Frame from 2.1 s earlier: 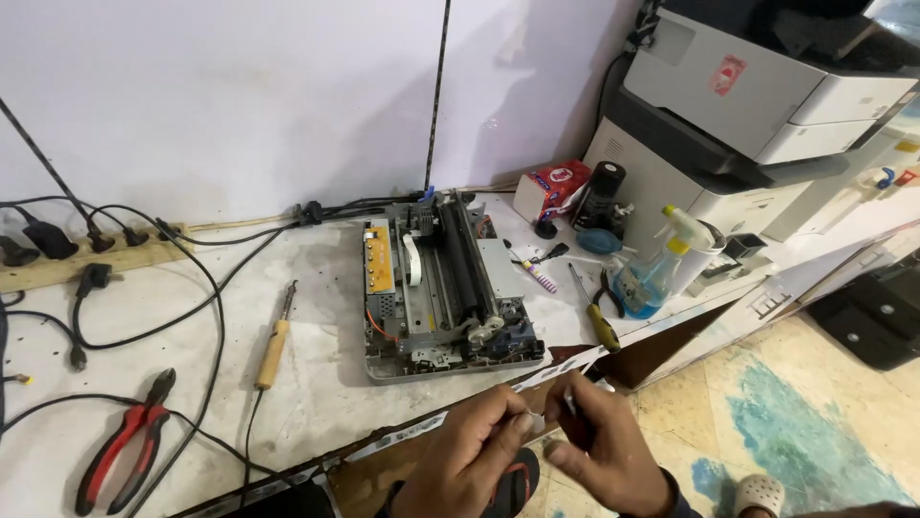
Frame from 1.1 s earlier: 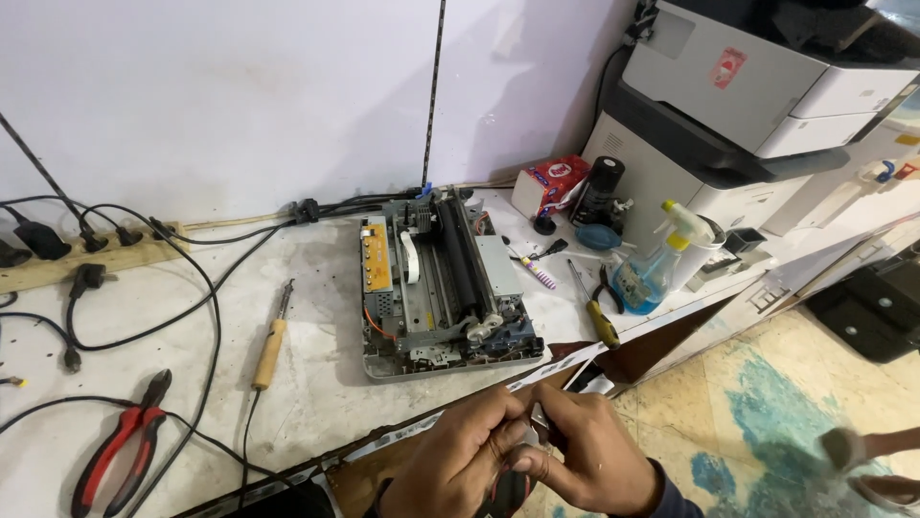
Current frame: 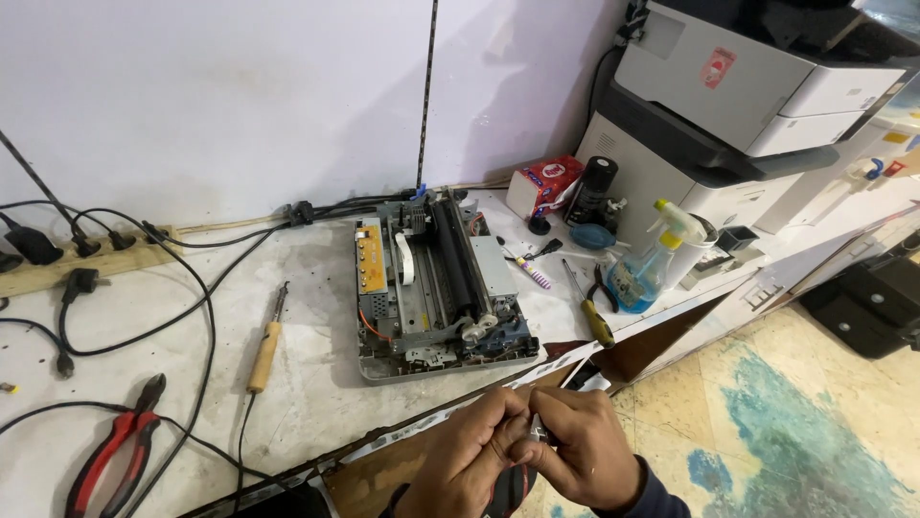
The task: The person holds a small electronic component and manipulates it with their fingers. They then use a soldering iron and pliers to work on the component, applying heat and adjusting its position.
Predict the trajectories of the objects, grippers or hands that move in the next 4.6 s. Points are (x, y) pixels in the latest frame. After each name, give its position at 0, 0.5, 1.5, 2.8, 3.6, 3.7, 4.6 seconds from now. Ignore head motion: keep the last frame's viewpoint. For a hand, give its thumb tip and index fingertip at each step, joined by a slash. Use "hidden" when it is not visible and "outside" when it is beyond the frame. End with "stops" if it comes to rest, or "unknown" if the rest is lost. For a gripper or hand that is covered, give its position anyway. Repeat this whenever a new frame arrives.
right hand: (521, 452)/(543, 438) (522, 442)/(552, 433) (515, 456)/(519, 428) (520, 457)/(528, 435) (523, 445)/(517, 425) (527, 446)/(516, 423) (542, 443)/(531, 434)

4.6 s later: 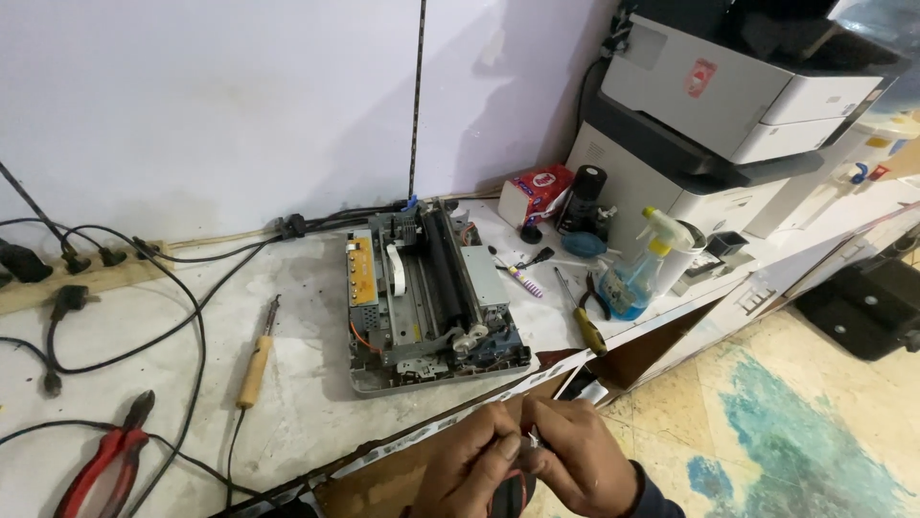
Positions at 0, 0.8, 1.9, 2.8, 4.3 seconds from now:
red utility knife: (532, 439) (522, 443) (527, 452) (531, 439) (561, 431)
right hand: (530, 454)/(521, 445) (520, 465)/(511, 452) (516, 468)/(525, 453) (523, 464)/(530, 448) (520, 432)/(534, 443)

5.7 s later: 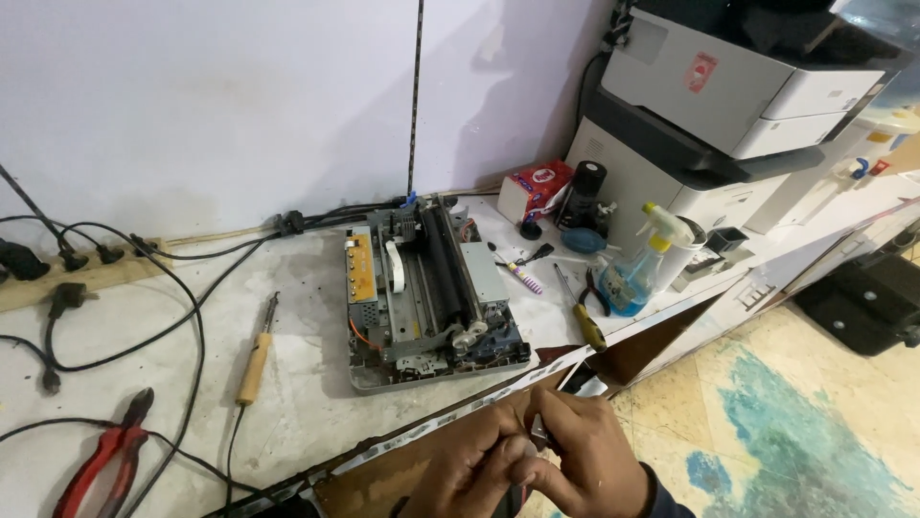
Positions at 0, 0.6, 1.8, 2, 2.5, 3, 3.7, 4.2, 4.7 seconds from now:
small white plastic gear: (529, 449) (529, 448) (509, 421) (514, 433) (514, 441) (523, 447) (523, 436) (523, 441) (515, 419)
red utility knife: (540, 430) (537, 442) (557, 423) (530, 420) (521, 431) (529, 444) (532, 427) (535, 442) (574, 429)
left hand: (518, 438)/(525, 464) (520, 438)/(518, 470) (503, 412)/(502, 442) (504, 420)/(519, 447) (510, 425)/(507, 455) (511, 432)/(511, 462) (513, 425)/(521, 448) (515, 426)/(512, 465) (504, 418)/(519, 432)
right hand: (521, 465)/(534, 440) (525, 464)/(552, 445) (520, 428)/(523, 433) (504, 456)/(511, 435) (504, 456)/(509, 440) (518, 463)/(541, 453) (517, 447)/(526, 434) (519, 459)/(549, 446) (523, 418)/(525, 427)

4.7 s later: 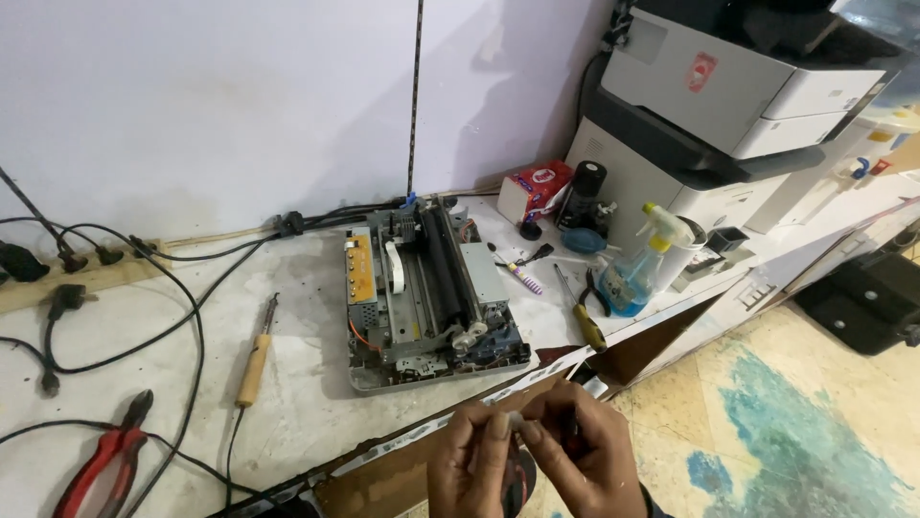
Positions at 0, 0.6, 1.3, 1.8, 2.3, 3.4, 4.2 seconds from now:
small white plastic gear: (515, 420) (524, 416) (509, 414) (509, 425) (513, 449) (526, 440) (524, 454)
red utility knife: (574, 430) (578, 413) (562, 417) (557, 419) (522, 439) (544, 431) (529, 447)
left hand: (504, 420)/(519, 434) (501, 420)/(515, 408) (505, 410)/(501, 436) (500, 416)/(511, 442) (504, 433)/(492, 460) (513, 437)/(522, 458) (515, 445)/(509, 475)
right hand: (523, 420)/(525, 428) (534, 408)/(532, 425) (517, 407)/(513, 421) (530, 441)/(519, 428) (507, 459)/(516, 445) (529, 455)/(534, 439) (522, 463)/(528, 451)

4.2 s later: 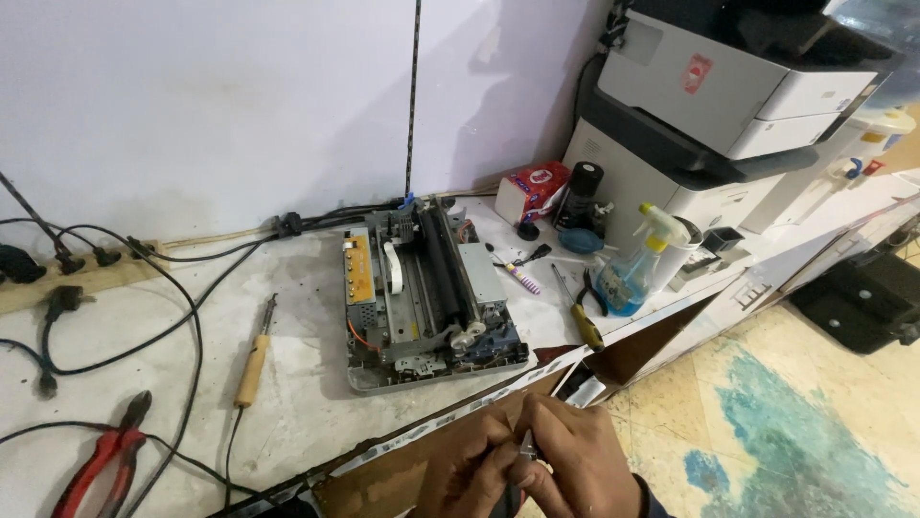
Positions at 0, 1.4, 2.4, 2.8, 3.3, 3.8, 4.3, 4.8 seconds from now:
small white plastic gear: (523, 452) (516, 419) (515, 461) (515, 463) (523, 454) (525, 445) (524, 451) (511, 425)
red utility knife: (529, 445) (574, 418) (523, 449) (521, 453) (534, 453) (532, 435) (534, 450) (584, 426)
left hand: (515, 443)/(509, 473) (509, 427)/(516, 441) (504, 455)/(500, 467) (506, 453)/(504, 472) (512, 445)/(512, 471) (516, 441)/(520, 464) (518, 440)/(517, 475) (502, 428)/(516, 450)
right hand: (522, 460)/(528, 449) (526, 413)/(524, 422) (504, 474)/(514, 459) (507, 478)/(517, 461) (518, 470)/(538, 456) (521, 455)/(536, 443) (526, 464)/(545, 453) (542, 420)/(529, 414)

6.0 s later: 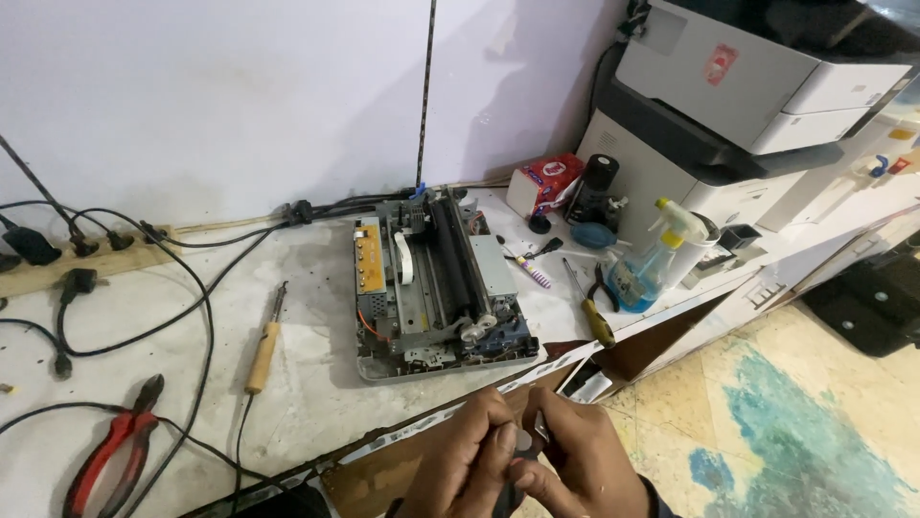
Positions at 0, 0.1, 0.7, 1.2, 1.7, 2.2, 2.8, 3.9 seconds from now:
small white plastic gear: (522, 439) (522, 440) (523, 440) (521, 413) (506, 406) (509, 422) (511, 428) (446, 300)
red utility knife: (542, 427) (537, 428) (532, 431) (576, 423) (564, 415) (523, 410) (520, 423) (536, 325)
left hand: (510, 426)/(510, 454) (513, 427)/(511, 456) (514, 427)/(518, 450) (507, 406)/(520, 436) (499, 399)/(500, 430) (494, 410)/(500, 440) (499, 411)/(501, 446) (440, 308)/(452, 313)
right hand: (520, 469)/(533, 448) (516, 465)/(525, 444) (521, 448)/(529, 441) (520, 424)/(527, 413) (516, 405)/(522, 418) (503, 439)/(527, 423) (503, 431)/(524, 423) (548, 325)/(530, 350)

